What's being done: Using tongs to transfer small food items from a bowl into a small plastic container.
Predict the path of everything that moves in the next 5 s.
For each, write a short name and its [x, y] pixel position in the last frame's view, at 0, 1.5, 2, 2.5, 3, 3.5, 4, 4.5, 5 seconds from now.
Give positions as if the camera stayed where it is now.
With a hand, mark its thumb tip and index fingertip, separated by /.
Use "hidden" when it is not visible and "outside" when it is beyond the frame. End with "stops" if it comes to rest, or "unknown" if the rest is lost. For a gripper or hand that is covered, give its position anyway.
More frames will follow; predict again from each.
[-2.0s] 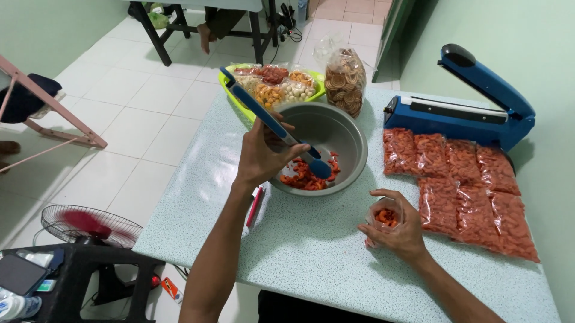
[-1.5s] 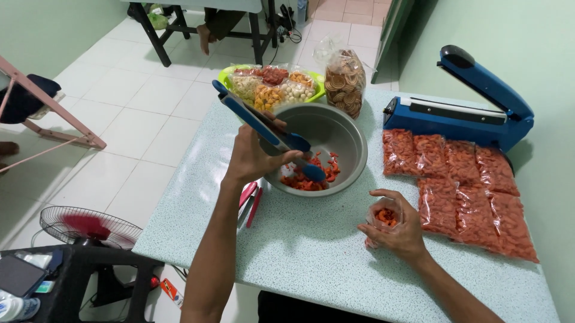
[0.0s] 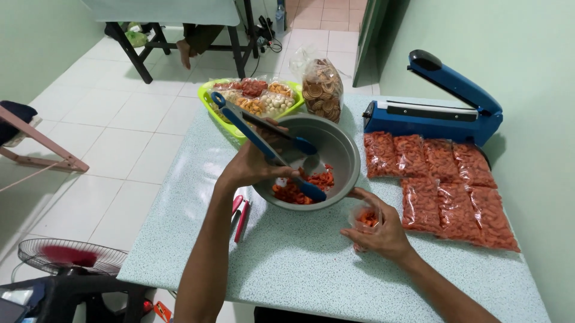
blue and steel tongs: [268, 144] [264, 133] [245, 126] [238, 126] [243, 128] [251, 131] [266, 138] [268, 146] [244, 138]
small clear plastic bag: [365, 220] [354, 215] [359, 218] [357, 205] [350, 206] [348, 206] [346, 209] [347, 218] [345, 209]
left hand: [299, 177]/[283, 126] [295, 156]/[278, 134] [270, 123]/[250, 124] [256, 116]/[240, 123] [260, 118]/[244, 122] [264, 118]/[251, 124] [291, 142]/[274, 133] [291, 153]/[278, 133] [266, 139]/[250, 123]
right hand: [342, 237]/[350, 193] [335, 235]/[339, 186] [340, 237]/[341, 199] [338, 214]/[345, 191] [330, 215]/[338, 198] [328, 218]/[336, 202] [325, 222]/[333, 207] [326, 219]/[333, 197] [325, 218]/[331, 198]

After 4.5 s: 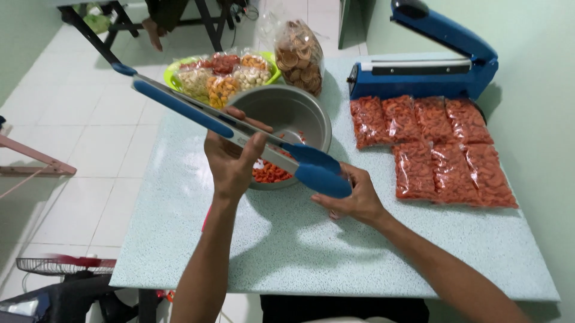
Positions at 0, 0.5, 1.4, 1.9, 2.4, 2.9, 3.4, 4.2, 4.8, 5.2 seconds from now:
blue and steel tongs: [238, 133] [210, 126] [219, 122] [217, 130] [218, 117] [206, 117] stops
small clear plastic bag: [336, 199] [334, 189] [335, 188] [335, 188] [333, 187] [329, 190] [328, 191] [335, 183] [330, 188] [330, 187]
left hand: [264, 138]/[248, 116] [235, 125]/[216, 108] [259, 144]/[230, 112] [253, 159]/[234, 122] [254, 135]/[236, 115] [216, 110]/[206, 114] [214, 108]/[205, 114] stops
right hand: [313, 203]/[320, 178] [313, 201]/[318, 179] [315, 201]/[318, 171] [314, 203]/[317, 173] [314, 200]/[317, 173] [310, 205]/[313, 184] [309, 205]/[313, 187] [317, 191]/[323, 173] [312, 200]/[317, 179] [310, 201]/[316, 180]

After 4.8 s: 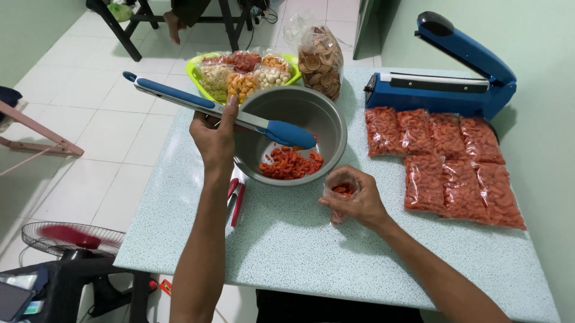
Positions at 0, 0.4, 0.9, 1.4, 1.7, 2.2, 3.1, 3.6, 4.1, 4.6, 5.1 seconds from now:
blue and steel tongs: [221, 110] [225, 111] [252, 120] [257, 123] [250, 123] [245, 129] [222, 129] [225, 122] [220, 115] [229, 115] [239, 121]
left hand: [235, 96]/[224, 101] [237, 98]/[227, 103] [276, 116]/[259, 113] [295, 133]/[274, 121] [282, 129]/[268, 118] [270, 127]/[258, 112] [259, 156]/[238, 113] [255, 146]/[241, 119] [243, 116]/[230, 112] [241, 109]/[234, 111] [247, 113]/[241, 113]

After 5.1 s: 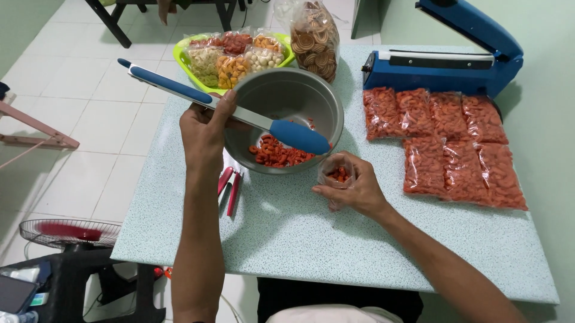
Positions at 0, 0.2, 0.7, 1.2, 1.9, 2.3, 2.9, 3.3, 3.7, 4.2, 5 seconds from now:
blue and steel tongs: [226, 108] [233, 110] [231, 110] [227, 111] [223, 111] [221, 111] [209, 106] [229, 114] [228, 119] [233, 122] [212, 107]
small clear plastic bag: [336, 175] [336, 176] [336, 181] [338, 180] [336, 176] [336, 175] [335, 176] [335, 177] [336, 184] [338, 182] [359, 161]
left hand: [233, 99]/[228, 99] [249, 105]/[240, 102] [280, 125]/[259, 108] [255, 113]/[244, 101] [265, 136]/[233, 107] [263, 136]/[243, 115] [228, 98]/[219, 102] [252, 112]/[243, 106] [262, 126]/[247, 108] [278, 137]/[260, 120] [253, 108]/[220, 91]
right hand: [314, 193]/[322, 171] [315, 191]/[324, 170] [312, 194]/[321, 171] [316, 188]/[325, 165] [317, 191]/[322, 163] [315, 191]/[322, 164] [316, 191]/[322, 168] [316, 193]/[323, 171] [315, 190]/[324, 167] [315, 192]/[323, 171] [335, 171]/[351, 145]

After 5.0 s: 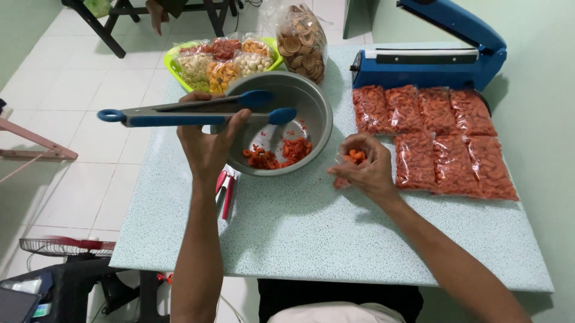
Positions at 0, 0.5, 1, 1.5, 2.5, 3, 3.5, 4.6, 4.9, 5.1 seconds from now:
blue and steel tongs: [202, 112] [194, 112] [210, 113] [199, 126] [224, 132] [225, 119] [201, 114] [227, 123] [212, 124] [225, 128]
small clear plastic bag: [351, 159] [344, 166] [338, 173] [342, 168] [339, 170] stops
gray plastic bowl: [273, 123] [273, 123] [274, 123] [272, 117] [284, 115] stops
left hand: [243, 111]/[209, 96] [231, 109]/[199, 96] [243, 115]/[215, 101] [223, 130]/[205, 107] [265, 149]/[242, 116] [264, 133]/[245, 118] [229, 109]/[214, 106] [283, 136]/[258, 120] [268, 132]/[244, 120] [282, 141]/[257, 127]
right hand: [328, 170]/[343, 143] [324, 179]/[329, 152] [320, 190]/[321, 160] [324, 183]/[325, 151] [319, 189]/[321, 155] [319, 186]/[322, 158] [318, 184]/[322, 156] [316, 185]/[323, 160] stops

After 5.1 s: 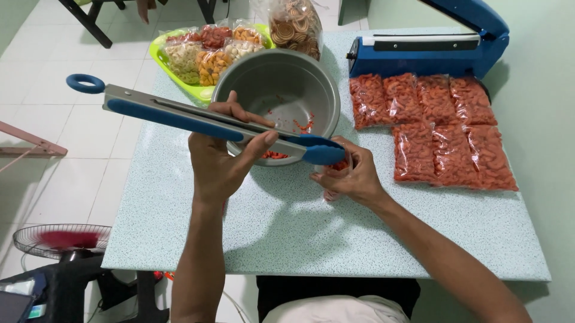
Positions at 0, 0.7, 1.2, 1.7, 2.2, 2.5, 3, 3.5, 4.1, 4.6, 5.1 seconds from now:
blue and steel tongs: [214, 123] [164, 114] [237, 124] [216, 113] [179, 110] [186, 111] [208, 119] [215, 129] [186, 124] [215, 135] [214, 131]
left hand: [275, 136]/[248, 122] [228, 109]/[187, 97] [278, 136]/[241, 117] [264, 126]/[236, 115] [215, 103]/[200, 106] [210, 103]/[202, 106] [232, 112]/[222, 113] [253, 126]/[235, 121] [232, 116]/[207, 112] [262, 148]/[224, 113] [262, 148]/[240, 124]

